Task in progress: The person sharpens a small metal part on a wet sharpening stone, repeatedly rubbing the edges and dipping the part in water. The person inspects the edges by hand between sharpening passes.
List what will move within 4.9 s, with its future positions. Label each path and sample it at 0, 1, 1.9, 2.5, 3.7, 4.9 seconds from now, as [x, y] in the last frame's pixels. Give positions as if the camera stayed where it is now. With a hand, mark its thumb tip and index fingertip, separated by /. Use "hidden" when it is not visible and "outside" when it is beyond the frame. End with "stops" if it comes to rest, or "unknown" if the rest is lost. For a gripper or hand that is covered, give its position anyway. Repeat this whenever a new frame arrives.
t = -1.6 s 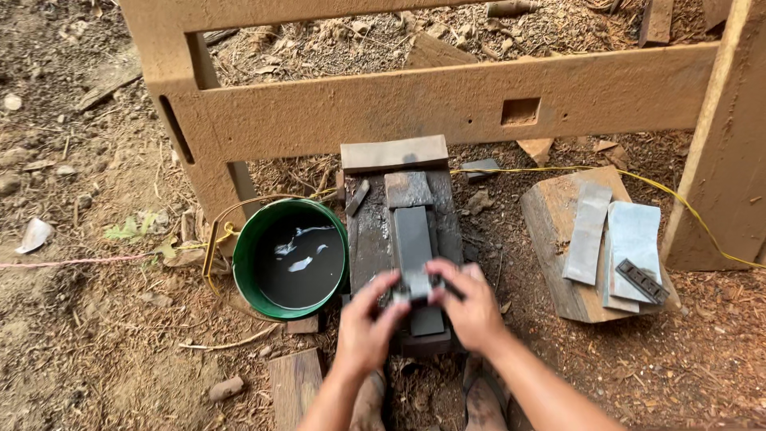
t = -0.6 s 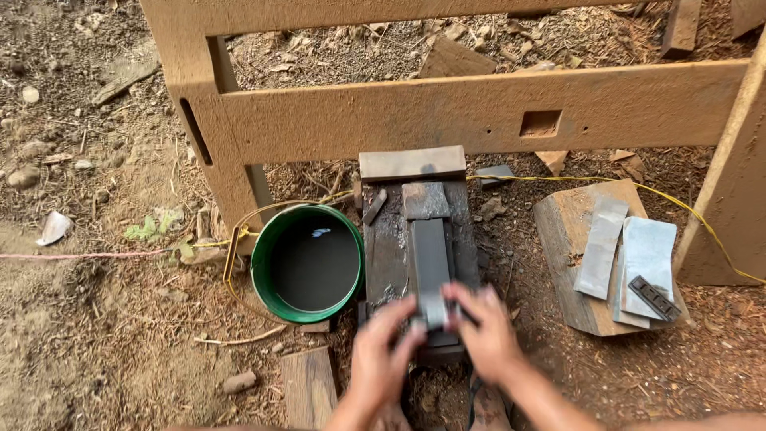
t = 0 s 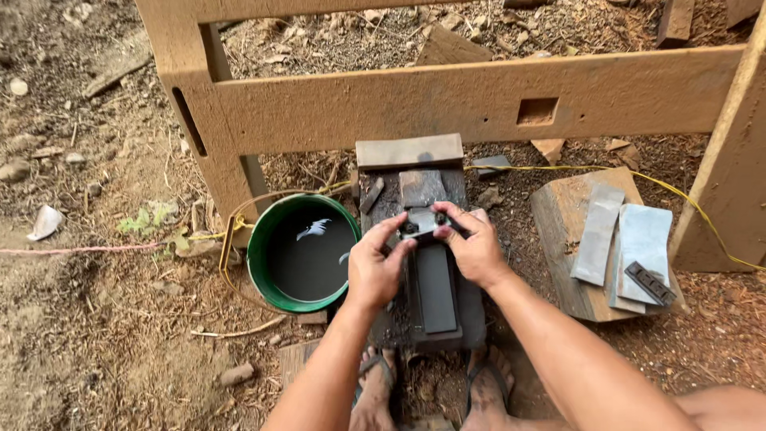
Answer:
small metal planer blade in a holder with black knobs: [423, 224] [426, 266] [442, 266] [445, 248] [436, 226] [423, 222]
left hand: [412, 275]/[405, 248] [415, 292]/[405, 264] [425, 284]/[425, 256] [430, 276]/[427, 253] [423, 260]/[423, 240] [411, 265]/[403, 239]
right hand: [449, 260]/[438, 237] [445, 271]/[431, 250] [447, 279]/[453, 251] [447, 272]/[459, 250] [439, 261]/[453, 242] [439, 256]/[440, 231]

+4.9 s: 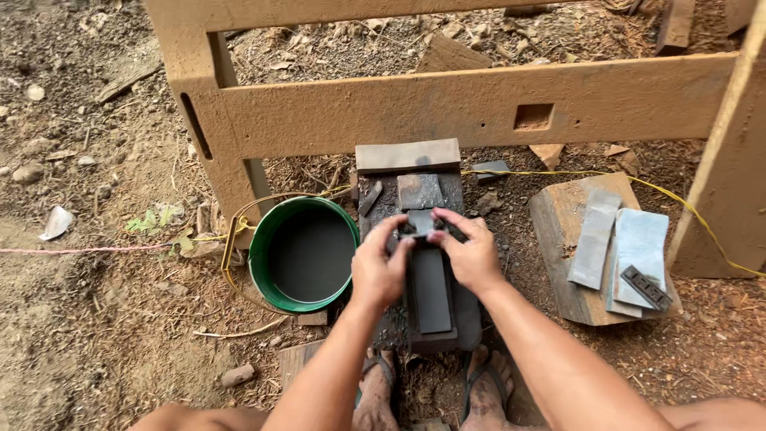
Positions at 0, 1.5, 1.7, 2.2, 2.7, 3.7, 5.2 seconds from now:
small metal planer blade in a holder with black knobs: [423, 225] [423, 250] [428, 310] [428, 297] [420, 224] [429, 303] [428, 308]
left hand: [410, 267]/[403, 242] [414, 289]/[405, 264] [418, 312]/[408, 284] [421, 304]/[409, 277] [411, 270]/[401, 248] [421, 304]/[409, 279] [422, 305]/[408, 279]
right hand: [438, 259]/[440, 235] [442, 275]/[433, 253] [441, 295]/[435, 272] [440, 289]/[432, 265] [438, 260]/[433, 237] [441, 287]/[434, 263] [441, 290]/[435, 265]

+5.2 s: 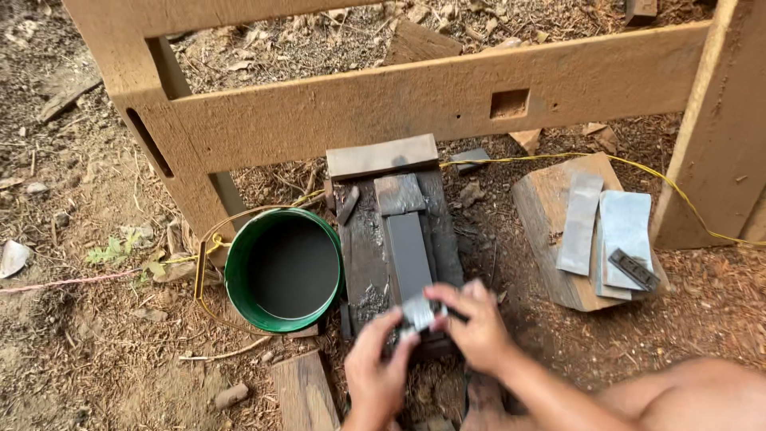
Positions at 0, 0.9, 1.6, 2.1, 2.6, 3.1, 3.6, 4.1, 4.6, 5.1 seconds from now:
small metal planer blade in a holder with black knobs: [418, 314] [403, 235] [416, 250] [418, 255] [432, 321] [424, 265] [423, 242] [424, 305] [413, 301] [402, 234]
left hand: [411, 311]/[394, 286] [399, 277]/[383, 257] [407, 287]/[398, 261] [408, 280]/[399, 255] [418, 309]/[409, 283] [416, 289]/[409, 266] [412, 272]/[407, 249] [411, 302]/[403, 278] [406, 307]/[391, 287] [397, 278]/[383, 254]
right hand: [430, 292]/[421, 267] [421, 256]/[415, 231] [428, 277]/[428, 253] [427, 280]/[435, 253] [427, 307]/[435, 278] [424, 285]/[435, 262] [422, 267]/[436, 246] [424, 292]/[427, 268] [424, 287]/[417, 265] [420, 256]/[413, 234]

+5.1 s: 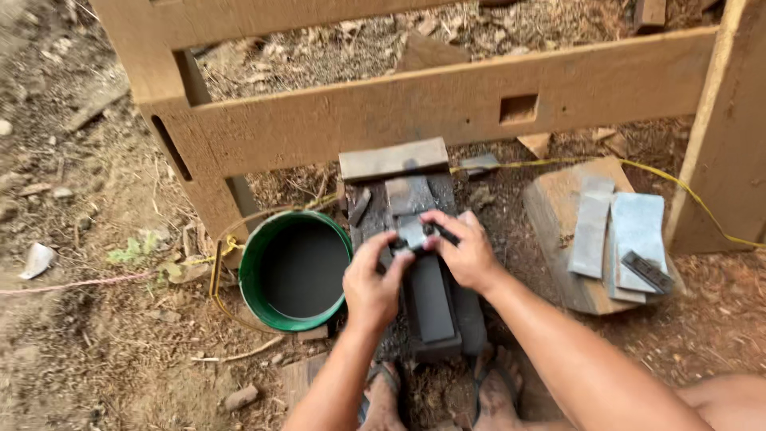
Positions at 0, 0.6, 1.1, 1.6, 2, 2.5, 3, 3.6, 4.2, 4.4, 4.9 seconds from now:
small metal planer blade in a holder with black knobs: [413, 236] [428, 323] [420, 269] [413, 232] [412, 236] [420, 276] [432, 339] [414, 237] [429, 320] [416, 241] [412, 233]
left hand: [408, 279]/[394, 256] [415, 323]/[405, 294] [411, 299]/[401, 272] [405, 279]/[394, 254] [404, 283]/[393, 260] [411, 302]/[401, 276] [421, 333]/[409, 306] [406, 287]/[395, 263] [418, 322]/[407, 294] [409, 286]/[399, 260] [407, 280]/[397, 258]
right hand: [432, 257]/[425, 236] [434, 292]/[425, 267] [434, 275]/[425, 252] [430, 249]/[423, 227] [429, 252]/[421, 232] [430, 270]/[425, 244] [437, 308]/[427, 279] [432, 259]/[423, 238] [435, 294]/[425, 268] [431, 256]/[419, 232] [429, 250]/[420, 229]

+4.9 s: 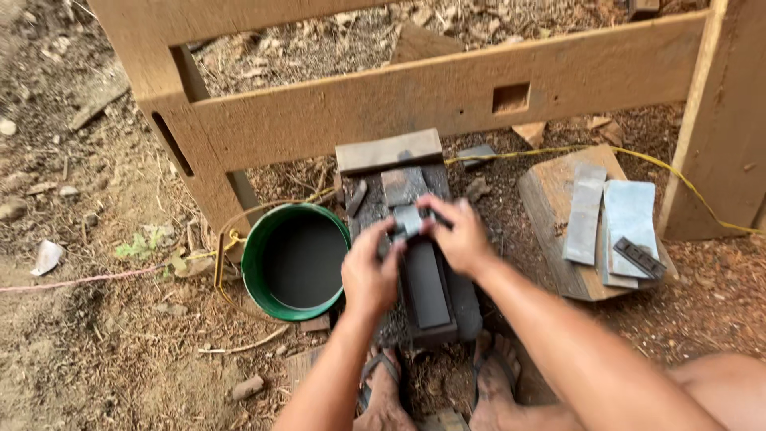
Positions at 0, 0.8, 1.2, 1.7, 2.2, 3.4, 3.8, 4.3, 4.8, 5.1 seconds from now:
small metal planer blade in a holder with black knobs: [408, 223] [412, 222] [425, 221] [428, 262] [445, 315] [430, 302] [425, 291] [430, 299] [416, 236] [430, 299]
left hand: [404, 269]/[393, 248] [402, 263]/[393, 240] [410, 260]/[407, 236] [414, 271]/[413, 247] [423, 301]/[424, 276] [414, 294]/[408, 269] [411, 286]/[404, 260] [414, 291]/[409, 266] [409, 269]/[401, 246] [415, 294]/[407, 269]
right hand: [424, 238]/[416, 218] [425, 244]/[421, 225] [435, 253]/[435, 233] [432, 271]/[439, 252] [433, 298]/[445, 275] [438, 286]/[433, 260] [434, 274]/[426, 252] [435, 283]/[433, 257] [432, 257]/[431, 231] [434, 282]/[431, 255]

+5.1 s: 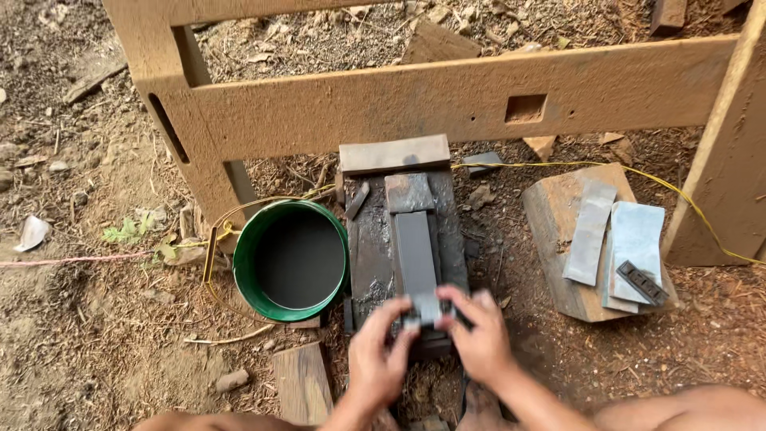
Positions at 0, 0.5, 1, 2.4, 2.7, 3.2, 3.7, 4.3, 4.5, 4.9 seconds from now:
small metal planer blade in a holder with black knobs: [426, 310] [416, 245] [415, 244] [420, 319] [418, 296] [422, 330] [417, 284] [411, 249] [422, 328] [426, 373]
left hand: [411, 304]/[405, 278] [404, 283]/[397, 258] [401, 279]/[393, 257] [411, 316]/[401, 290] [408, 308]/[396, 283] [414, 327]/[400, 303] [409, 304]/[396, 277] [402, 280]/[392, 253] [409, 334]/[401, 305] [406, 391]/[390, 384]
right hand: [431, 292]/[431, 264] [430, 268]/[426, 244] [428, 268]/[425, 244] [426, 292]/[419, 266] [425, 278]/[418, 254] [429, 297]/[418, 271] [427, 284]/[422, 259] [420, 261]/[422, 235] [426, 322]/[428, 291] [449, 397]/[465, 387]

